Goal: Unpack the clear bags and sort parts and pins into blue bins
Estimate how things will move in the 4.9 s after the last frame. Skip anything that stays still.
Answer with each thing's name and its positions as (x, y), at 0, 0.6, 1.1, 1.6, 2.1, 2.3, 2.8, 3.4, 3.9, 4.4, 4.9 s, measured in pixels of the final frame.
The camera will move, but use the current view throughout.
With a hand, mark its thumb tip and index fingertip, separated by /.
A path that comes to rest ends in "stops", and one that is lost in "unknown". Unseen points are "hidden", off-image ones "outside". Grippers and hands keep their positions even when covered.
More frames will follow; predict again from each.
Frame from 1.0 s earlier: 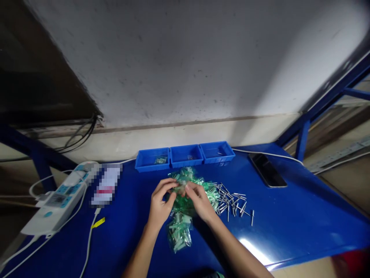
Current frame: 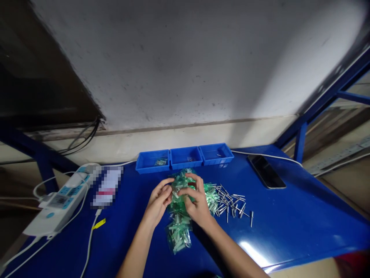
small clear bag of green and white parts: (177, 188) (182, 188) (174, 187) (184, 185) (177, 185) (169, 180) (155, 164) stops
small clear bag of green parts: hidden hidden hidden hidden hidden hidden (182, 179) (177, 182) (180, 187) (184, 180) (184, 182)
left hand: (172, 187)/(173, 181) (179, 192)/(181, 190) (169, 185)/(171, 182) (180, 196)/(184, 191) (174, 187)/(174, 184) (161, 185)/(161, 181) (174, 184)/(170, 174) (168, 179)/(167, 179) (174, 203)/(175, 204) (177, 179)/(178, 180) (183, 193)/(186, 186)
right hand: (188, 196)/(177, 197) (185, 184)/(184, 186) (184, 191)/(175, 185) (188, 181)/(186, 184) (187, 190)/(179, 188) (182, 188)/(180, 186) (194, 179)/(198, 185) (187, 181)/(193, 188) (183, 186)/(183, 193) (191, 188)/(183, 187) (190, 182)/(187, 180)

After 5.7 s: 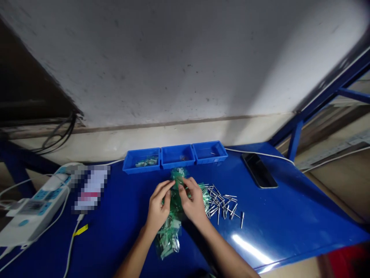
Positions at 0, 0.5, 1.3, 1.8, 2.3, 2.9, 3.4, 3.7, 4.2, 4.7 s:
small clear bag of green parts: (177, 182) (146, 167) (143, 163) stops
small clear bag of green and white parts: hidden hidden (168, 187) (175, 190) (174, 186) (171, 182) (179, 185) (183, 184) (180, 181) (172, 191)
left hand: (169, 192)/(175, 183) (141, 176)/(141, 170) (160, 183)/(170, 191) (169, 195)/(176, 188) (163, 187)/(170, 200) (164, 188)/(163, 184) (162, 189)/(163, 193) (170, 189)/(174, 186) (171, 193)/(175, 195) (167, 190)/(168, 188)
right hand: (181, 186)/(175, 182) (181, 195)/(169, 190) (177, 191)/(170, 188) (177, 185)/(177, 198) (179, 188)/(179, 185) (185, 180)/(180, 181) (182, 186)/(182, 183) (191, 180)/(193, 179) (190, 180)/(189, 179) (182, 194)/(173, 198)

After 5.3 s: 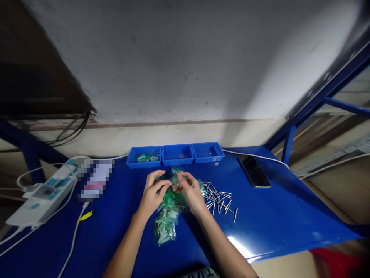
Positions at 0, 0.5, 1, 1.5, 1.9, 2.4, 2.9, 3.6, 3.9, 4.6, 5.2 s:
small clear bag of green and white parts: (175, 182) (169, 185) (167, 175) (171, 178) (167, 183) (154, 160) (147, 157) stops
clear bag of green and white parts: hidden hidden hidden hidden hidden hidden (178, 182) (178, 184) (178, 182) (176, 185) (169, 190)
left hand: (165, 184)/(170, 184) (161, 178)/(169, 184) (159, 177)/(159, 174) (158, 180)/(162, 180) (163, 178)/(164, 170) (157, 163)/(157, 155) (174, 173)/(172, 172) (172, 179)/(174, 180) (174, 180)/(174, 182) (166, 181)/(166, 180) (166, 192)/(165, 190)
right hand: (180, 175)/(178, 175) (177, 190)/(173, 188) (178, 185)/(177, 186) (174, 181)/(176, 182) (176, 186)/(171, 189) (191, 174)/(187, 172) (189, 177)/(186, 175) (184, 180)/(182, 181) (185, 179)/(182, 179) (192, 187)/(187, 184) (172, 190)/(172, 188)

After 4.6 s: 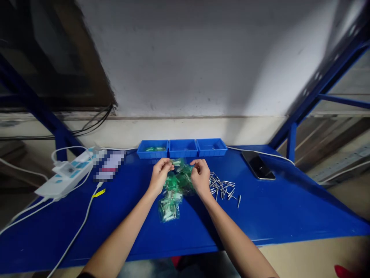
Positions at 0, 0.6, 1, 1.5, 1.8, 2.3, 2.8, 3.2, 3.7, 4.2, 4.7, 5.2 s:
left hand: (173, 163)/(172, 163) (172, 170)/(171, 169) (175, 173)/(175, 167) (176, 168)/(174, 169) (175, 168)/(174, 169) (175, 168)/(174, 169) (176, 170)/(174, 171) (172, 167)/(172, 168) (176, 171)/(175, 169) (175, 175)/(177, 176) (172, 163)/(179, 175) (172, 173)/(181, 169)
right hand: (196, 170)/(191, 167) (178, 169)/(178, 169) (180, 165)/(181, 170) (184, 169)/(184, 174) (185, 171)/(184, 176) (185, 171)/(183, 176) (186, 172)/(184, 177) (183, 174)/(178, 173) (186, 172)/(181, 173) (185, 164)/(183, 167) (183, 175)/(177, 174) (183, 165)/(183, 175)

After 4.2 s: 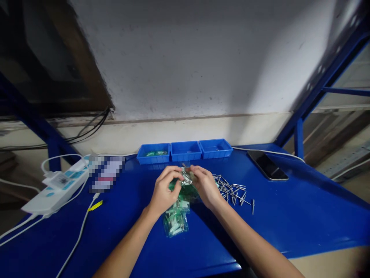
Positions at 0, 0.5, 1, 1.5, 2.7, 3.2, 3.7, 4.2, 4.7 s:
clear bag of green and white parts: (187, 178) (183, 178) (184, 174) (178, 173) (182, 175) (183, 179) (188, 167) (185, 172) (182, 178)
left hand: (180, 181)/(183, 182) (176, 167)/(185, 180) (177, 178)/(186, 173) (177, 171)/(180, 174) (180, 174)/(179, 164) (178, 170)/(179, 174) (173, 164)/(182, 172) (183, 173)/(183, 171) (178, 169)/(178, 172)
right hand: (191, 168)/(188, 171) (189, 180)/(183, 180) (188, 168)/(189, 180) (186, 182)/(177, 179) (187, 172)/(187, 166) (189, 170)/(188, 174) (195, 166)/(195, 170) (190, 166)/(190, 169) (187, 171)/(188, 176)

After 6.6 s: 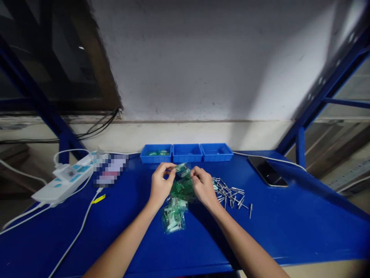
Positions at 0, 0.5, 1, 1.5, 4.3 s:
clear bag of green and white parts: (183, 171) (185, 170) (183, 170) (185, 173) (189, 177)
left hand: (175, 169)/(176, 167) (177, 176)/(183, 179) (173, 166)/(180, 169) (178, 172)/(182, 171) unknown
right hand: (195, 178)/(192, 179) (191, 168)/(192, 173) (188, 173)/(184, 170) (190, 168)/(185, 175) (196, 176)/(193, 168)

